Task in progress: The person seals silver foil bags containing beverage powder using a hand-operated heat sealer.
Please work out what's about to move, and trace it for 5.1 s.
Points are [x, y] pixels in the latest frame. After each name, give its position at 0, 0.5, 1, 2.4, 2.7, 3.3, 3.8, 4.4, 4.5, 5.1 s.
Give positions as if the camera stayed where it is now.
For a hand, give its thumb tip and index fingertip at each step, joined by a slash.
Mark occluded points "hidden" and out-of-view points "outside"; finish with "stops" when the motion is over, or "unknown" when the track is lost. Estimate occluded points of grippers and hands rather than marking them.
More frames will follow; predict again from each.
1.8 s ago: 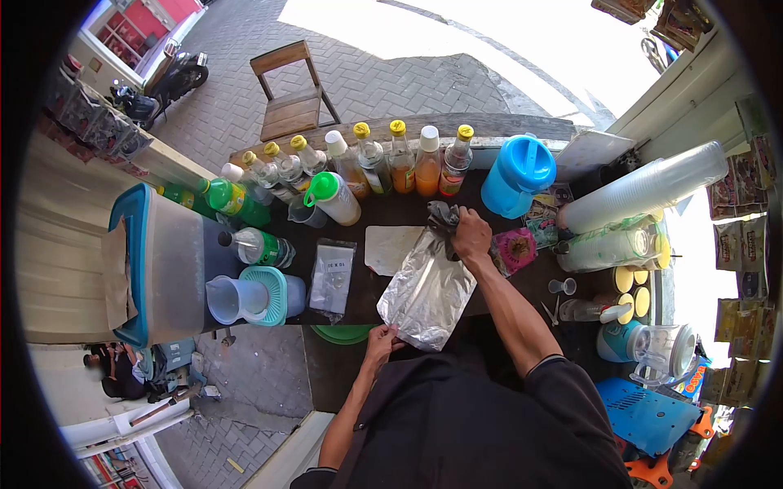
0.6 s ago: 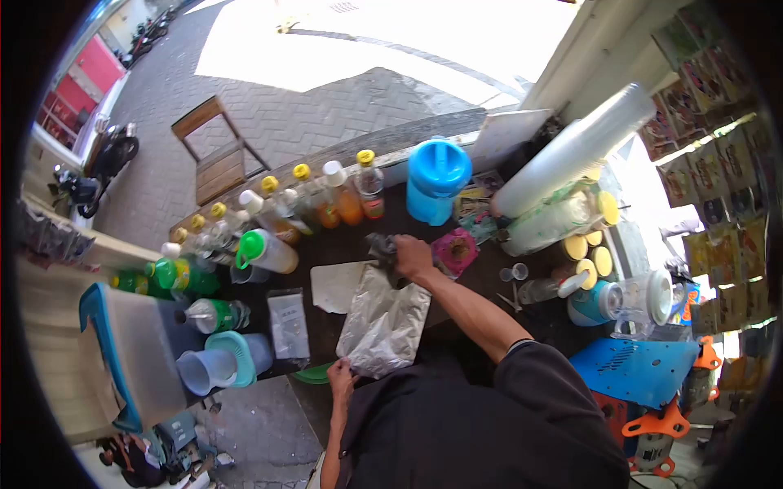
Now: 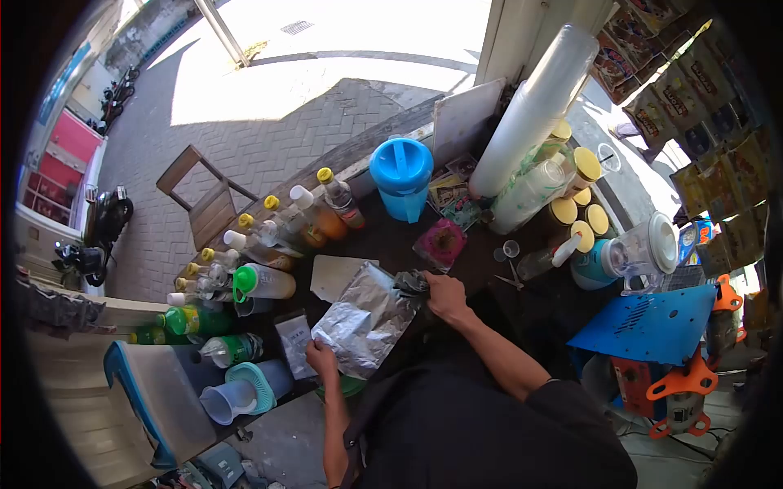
dark gray cloth: [411, 284] [375, 268] [409, 266] [403, 245] [406, 289] [376, 258] [423, 299] [348, 353] [352, 352] [422, 290]
left hand: [315, 337]/[317, 342] [315, 338]/[315, 341] [402, 324]/[374, 293] unknown
right hand: [428, 292]/[419, 273] [397, 271]/[380, 260] [429, 281]/[414, 262] [410, 256]/[416, 248] [405, 304]/[410, 285] [377, 270]/[385, 256] [424, 313]/[428, 298] [361, 362]/[368, 346] [367, 357]/[373, 341] [424, 304]/[435, 284]

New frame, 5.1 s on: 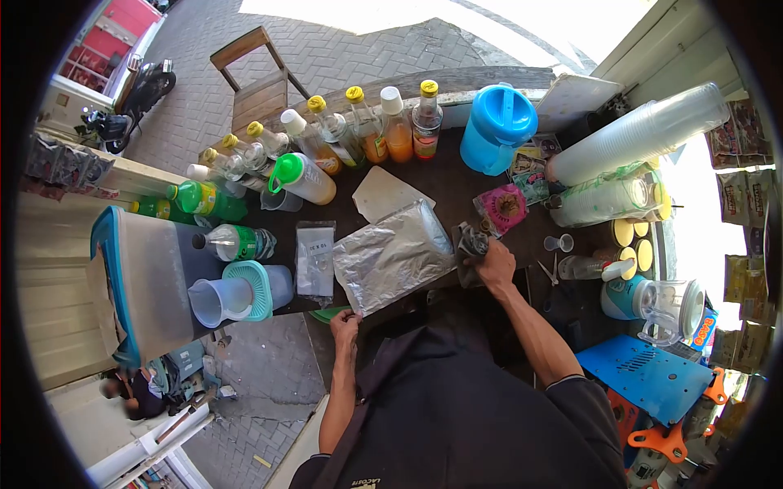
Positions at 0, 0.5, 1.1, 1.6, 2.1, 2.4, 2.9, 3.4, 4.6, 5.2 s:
silver foil bag: [393, 258] [385, 257] [396, 264] [395, 266] [394, 265] [418, 263] [398, 285] [446, 256] [398, 322] [398, 320]
dark gray cloth: [471, 247] [434, 256] [353, 230] [421, 191] [449, 186] stops
left hand: [359, 313]/[356, 310] [341, 249]/[326, 250] [341, 252]/[338, 264] [338, 247]/[335, 261] [345, 235]/[346, 250] [368, 236]/[368, 241] [305, 265]/[316, 263] [420, 311]/[413, 279] [288, 316]/[305, 312] [297, 302]/[323, 317]
right hand: [465, 262]/[483, 246] [425, 267]/[440, 246] [361, 239]/[375, 221] [419, 202]/[439, 189] [453, 211]/[462, 197] [432, 307]/[439, 285] [443, 280]/[441, 276] [511, 228]/[505, 229] [444, 374]/[442, 352] [447, 377]/[452, 352]

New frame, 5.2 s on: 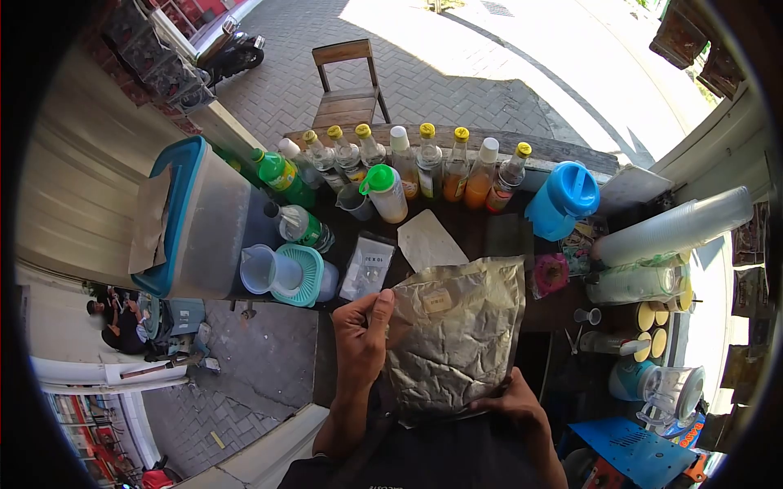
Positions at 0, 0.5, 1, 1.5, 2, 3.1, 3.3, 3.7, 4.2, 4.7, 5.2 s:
silver foil bag: [454, 337] [454, 336] [447, 310] [449, 296] [453, 298] [415, 313] [425, 294] [443, 283] [493, 294] [511, 342] [487, 339]
left hand: [386, 290]/[400, 312] [392, 285]/[402, 313] [358, 275]/[380, 285] [366, 285]/[380, 316] [376, 290]/[387, 320] [371, 250]/[378, 241] [373, 247]/[383, 237] [384, 235]/[368, 221] [417, 267]/[414, 272] [466, 321]/[467, 324] [465, 324]/[467, 319]
right hand: [471, 405]/[479, 384] [471, 403]/[479, 382] [507, 402]/[484, 360] [478, 358]/[487, 332] [478, 357]/[484, 331] [498, 393]/[503, 391] [513, 389]/[516, 388] [522, 366]/[523, 358] [528, 338]/[565, 306] [506, 329]/[513, 328] [509, 350]/[508, 342]

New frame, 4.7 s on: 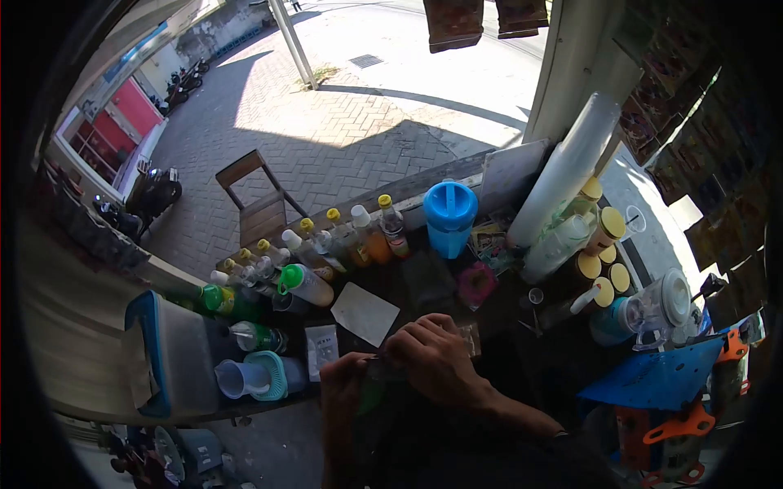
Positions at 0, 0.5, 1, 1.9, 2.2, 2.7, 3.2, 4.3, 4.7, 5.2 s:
silver foil bag: [410, 361] [382, 366] [388, 383] [373, 368] [369, 366] [346, 375] [338, 411] [346, 376] [343, 373] [364, 365]
left hand: [365, 359]/[375, 361] [366, 361]/[364, 357] [379, 373]/[376, 367] [372, 379]/[367, 368] [360, 370]/[360, 362] [328, 385]/[325, 389] [314, 393]/[312, 392] [328, 373]/[328, 366] [328, 386]/[327, 375] [332, 377]/[329, 364]
right hand: [395, 353]/[395, 350] [400, 368]/[392, 362] [398, 382]/[393, 377] [386, 374]/[391, 360] [373, 359]/[369, 351] [350, 410]/[336, 395] [330, 416]/[329, 400] [344, 389]/[336, 372] [350, 390]/[339, 377] [360, 395]/[342, 373]

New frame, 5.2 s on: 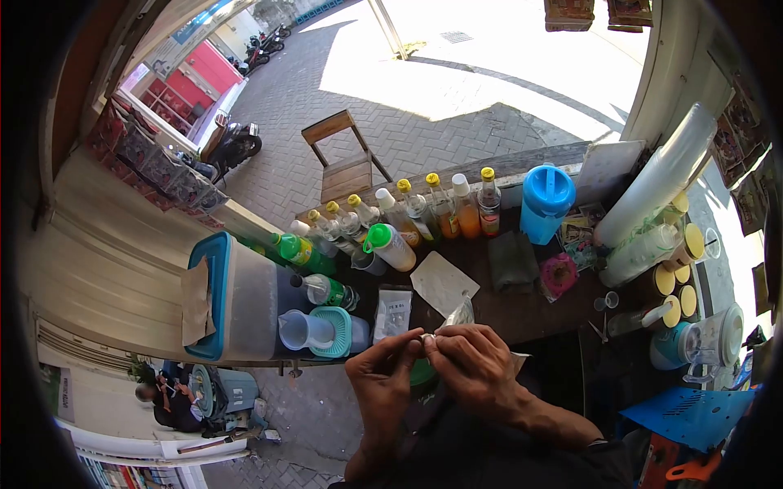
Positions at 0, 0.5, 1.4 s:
silver foil bag: [455, 336] [461, 335] [466, 357]
left hand: [418, 344]/[417, 330] [427, 354]/[429, 334] [443, 386]/[440, 383]
right hand: [443, 367]/[432, 341] [448, 355]/[444, 338] [444, 394]/[433, 379]

